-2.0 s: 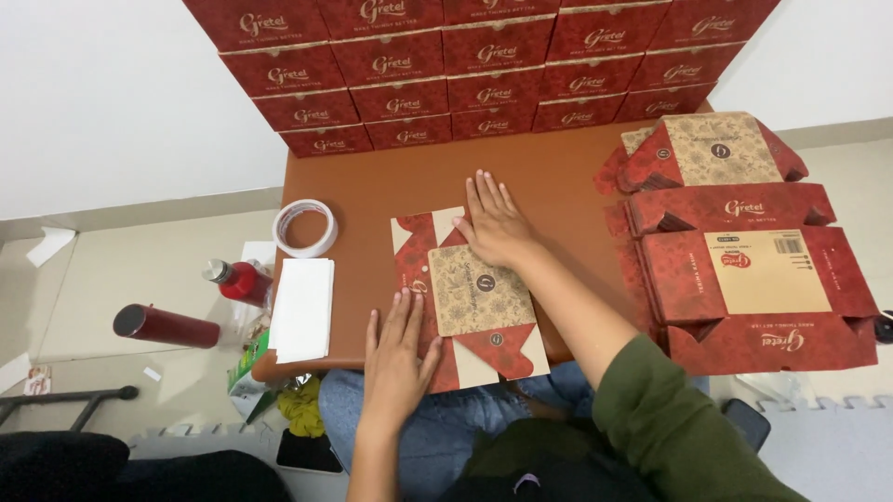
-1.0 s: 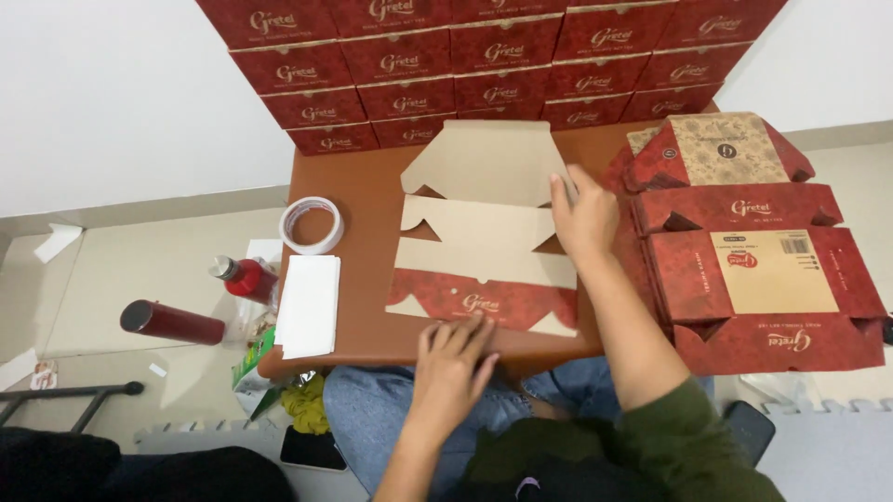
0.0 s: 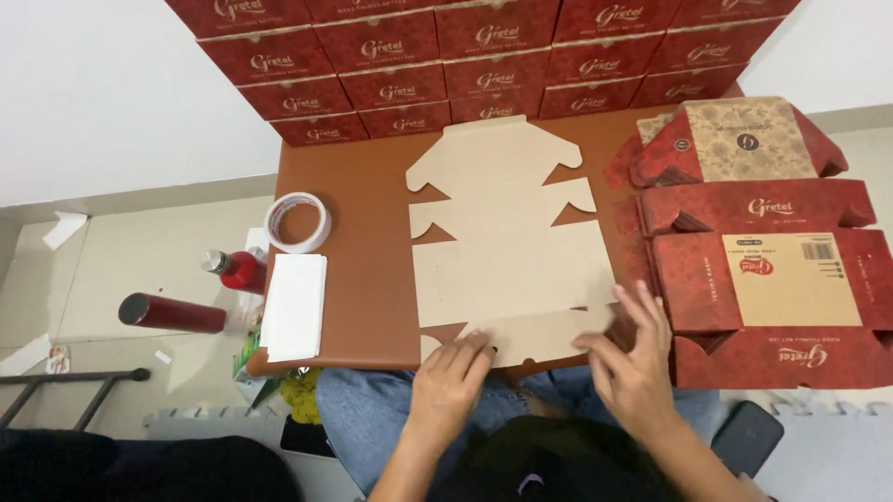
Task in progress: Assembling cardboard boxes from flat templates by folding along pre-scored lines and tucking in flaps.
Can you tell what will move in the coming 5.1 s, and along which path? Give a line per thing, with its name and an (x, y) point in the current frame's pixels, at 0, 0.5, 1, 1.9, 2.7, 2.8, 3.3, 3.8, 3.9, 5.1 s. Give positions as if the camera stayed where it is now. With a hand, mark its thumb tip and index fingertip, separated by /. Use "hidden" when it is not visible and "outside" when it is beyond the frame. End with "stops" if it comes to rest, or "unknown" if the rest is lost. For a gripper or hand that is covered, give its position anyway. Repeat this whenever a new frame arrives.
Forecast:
red and tan cardboard box: (505, 248) (511, 247) (509, 248) (505, 253) (489, 248) (489, 248) (484, 247) (488, 247) (487, 248) (478, 248)
left hand: (484, 362)/(486, 345) (516, 369)/(507, 322) (538, 340)/(509, 326) (537, 349)/(508, 282) (549, 333)/(526, 290) (551, 327)/(526, 287) (553, 326)/(526, 271) (553, 327)/(524, 275) (553, 326)/(524, 276) (534, 340)/(526, 292)
right hand: (591, 347)/(578, 341) (571, 379)/(554, 346) (572, 344)/(601, 309) (571, 321)/(609, 269) (544, 256)/(528, 229) (539, 251)/(539, 220) (536, 254)/(534, 210) (521, 193)/(545, 165) (520, 195)/(542, 166) (491, 183)/(507, 150)

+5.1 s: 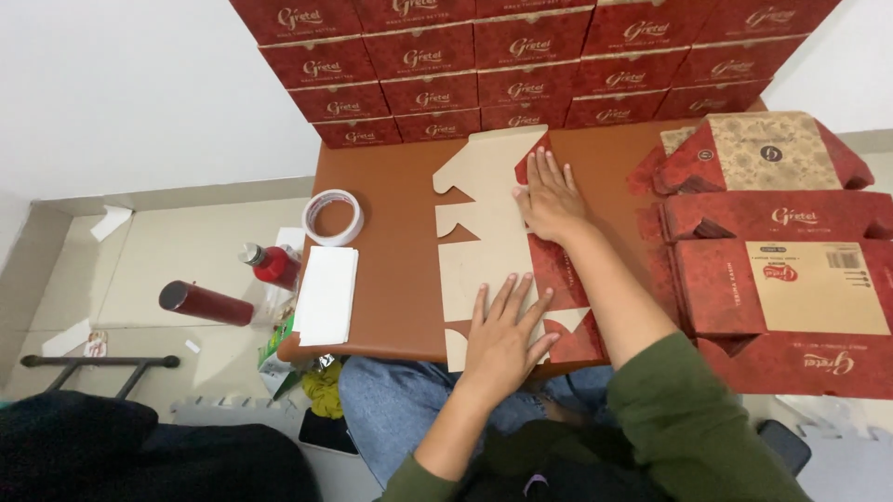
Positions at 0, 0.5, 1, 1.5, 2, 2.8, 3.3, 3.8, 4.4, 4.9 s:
red and tan cardboard box: (505, 251) (509, 255) (506, 249) (511, 246) (519, 240) (523, 240) (525, 245) (524, 246) (524, 247) (519, 254)
left hand: (560, 337)/(551, 292) (476, 384)/(463, 310) (528, 366)/(519, 318) (499, 334)/(449, 292) (519, 307)/(509, 266) (518, 272)/(435, 232) (513, 269)/(489, 215) (519, 240)/(500, 225) (500, 186)/(488, 158) (465, 200)/(440, 175)
right hand: (518, 191)/(533, 161) (558, 324)/(566, 275) (538, 338)/(561, 272) (530, 346)/(562, 271) (530, 346)/(562, 272) (531, 343)/(562, 272) (531, 345)/(563, 270) (531, 345)/(564, 273) (532, 343)/(564, 270) (590, 332)/(618, 268)

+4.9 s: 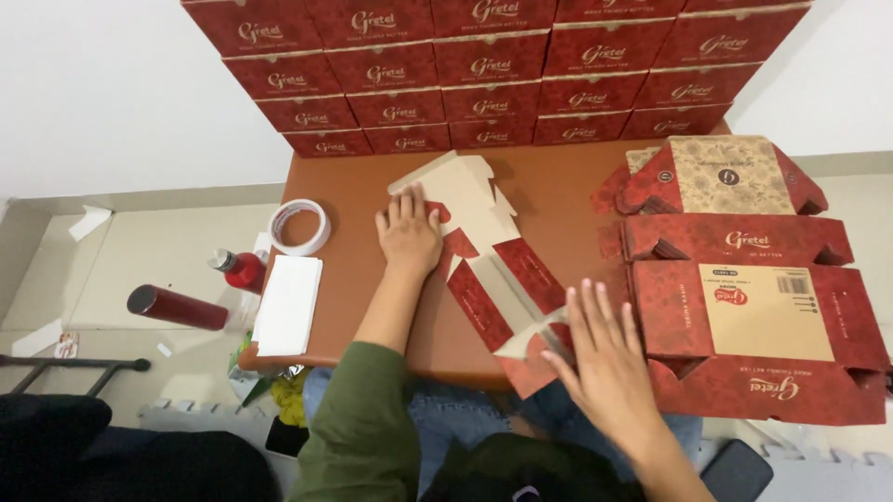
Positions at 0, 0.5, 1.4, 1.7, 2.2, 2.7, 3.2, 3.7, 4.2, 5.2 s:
red and tan cardboard box: (483, 271) (478, 288) (463, 292) (464, 291) (455, 289) (464, 281) (493, 264) (464, 274) (459, 270) (470, 270)
left hand: (436, 212)/(412, 186) (391, 271)/(353, 257) (504, 327)/(495, 336) (504, 327)/(496, 332) (499, 340)/(501, 344) (512, 352)/(514, 357) (454, 339)/(462, 289) (446, 395)/(443, 393) (430, 369)/(425, 368) (432, 349)/(431, 337)
right hand: (543, 354)/(574, 291) (594, 377)/(599, 332) (559, 360)/(553, 348) (565, 358)/(561, 343) (539, 363)/(527, 349) (601, 323)/(580, 313) (580, 367)/(576, 351) (503, 349)/(498, 341) (473, 332)/(477, 328) (533, 321)/(522, 315)

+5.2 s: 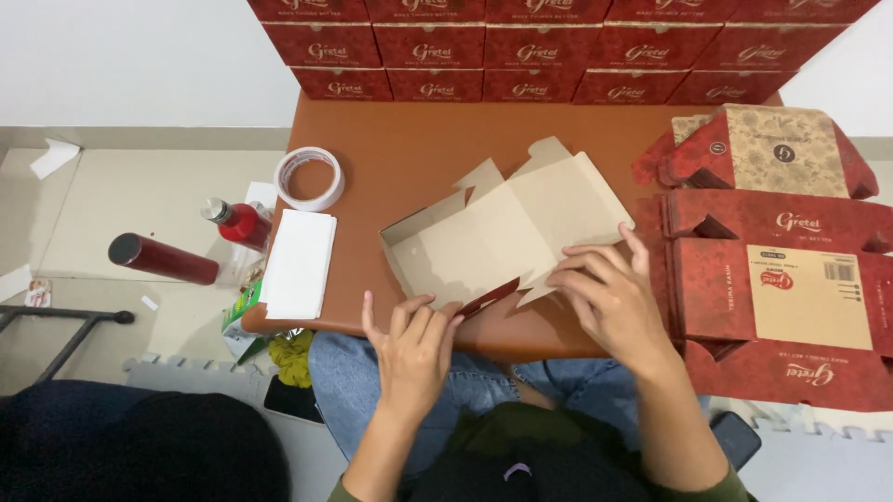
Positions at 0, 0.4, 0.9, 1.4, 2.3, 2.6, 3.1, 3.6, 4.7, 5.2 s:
red and tan cardboard box: (500, 234) (489, 237) (488, 229) (506, 228) (505, 228) (519, 244) (526, 229) (529, 234) (539, 240) (539, 240)
white paper sheet: (300, 264) (300, 264) (300, 264) (300, 264) (300, 264) (300, 264) (300, 250) (294, 255) (554, 275) (558, 282)
left hand: (455, 316)/(454, 303) (459, 319)/(457, 306) (440, 313)/(410, 263) (461, 317)/(472, 284) (484, 285)/(494, 291) (413, 283)/(408, 251) (292, 222)/(296, 203) (294, 224)/(285, 213) (509, 269)/(519, 271) (507, 267)/(510, 267)
right hand: (563, 291)/(553, 284) (519, 298)/(499, 290) (522, 290)/(505, 294) (522, 324)/(512, 292) (522, 313)/(503, 296) (507, 348)/(504, 299) (525, 330)/(513, 307) (526, 332)/(514, 308) (564, 262)/(557, 268) (552, 260)/(555, 264)

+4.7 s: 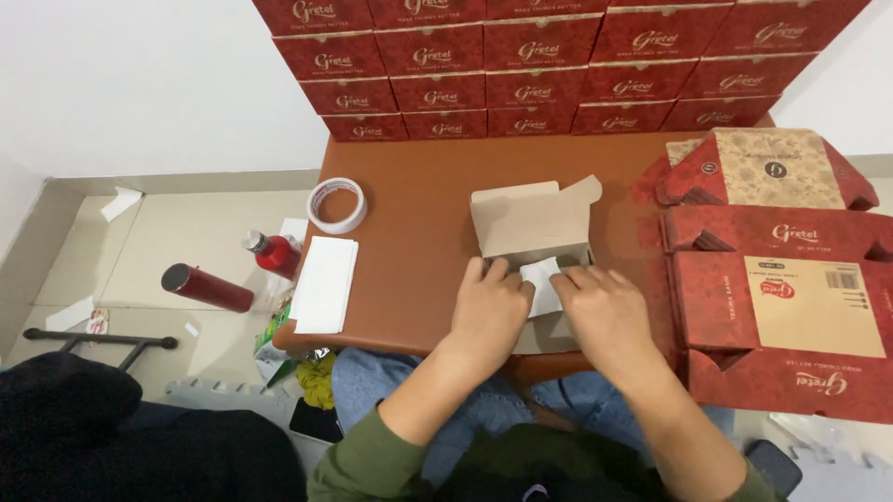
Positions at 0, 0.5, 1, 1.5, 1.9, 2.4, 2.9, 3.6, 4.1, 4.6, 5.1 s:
red and tan cardboard box: (536, 257) (536, 257) (536, 257) (544, 276) (534, 291) (540, 308) (538, 305) (537, 303) (529, 295) stops
white paper sheet: (541, 286) (549, 294) (545, 298) (545, 319) (545, 319) (545, 319) hidden hidden hidden hidden hidden
left hand: (512, 290)/(521, 291) (514, 290)/(517, 290) (505, 309)/(508, 312) (517, 250)/(514, 245) (467, 281)/(435, 230) (474, 330)/(468, 272) (479, 338)/(477, 282) (467, 346)/(475, 305) (479, 347)/(480, 328) (479, 353)/(487, 335) (484, 353)/(487, 337)
right hand: (564, 282)/(558, 287) (555, 281)/(558, 285) (554, 290)/(564, 296) (585, 207)/(599, 168) (595, 279)/(609, 240) (603, 321)/(590, 282) (596, 333)/(581, 288) (614, 344)/(605, 307) (593, 350)/(592, 322) (597, 349)/(591, 328) (594, 353)/(587, 332)

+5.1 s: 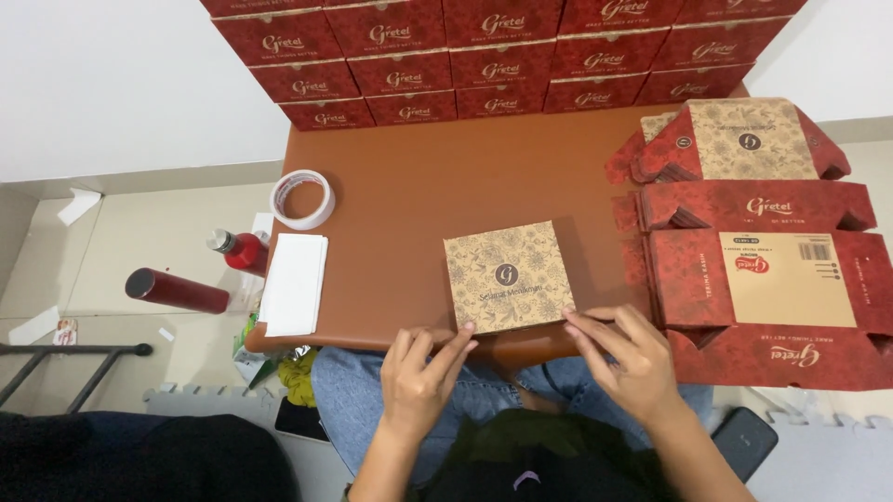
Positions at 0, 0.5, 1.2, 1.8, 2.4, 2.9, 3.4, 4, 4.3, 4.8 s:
red and tan cardboard box: (508, 278) (508, 277) outside outside outside outside hidden hidden hidden hidden
left hand: (465, 338)/(467, 322) (465, 341)/(450, 307) outside outside outside (504, 250)/(489, 213) (505, 257)/(493, 218) (547, 297)/(546, 254) (681, 306)/(659, 231) (711, 331)/(691, 231)
right hand: (576, 332)/(568, 311) (577, 332)/(572, 314) outside outside outside (525, 229)/(520, 192) (520, 279)/(536, 232) (586, 349)/(579, 314) (700, 374)/(729, 326) (707, 368)/(724, 320)

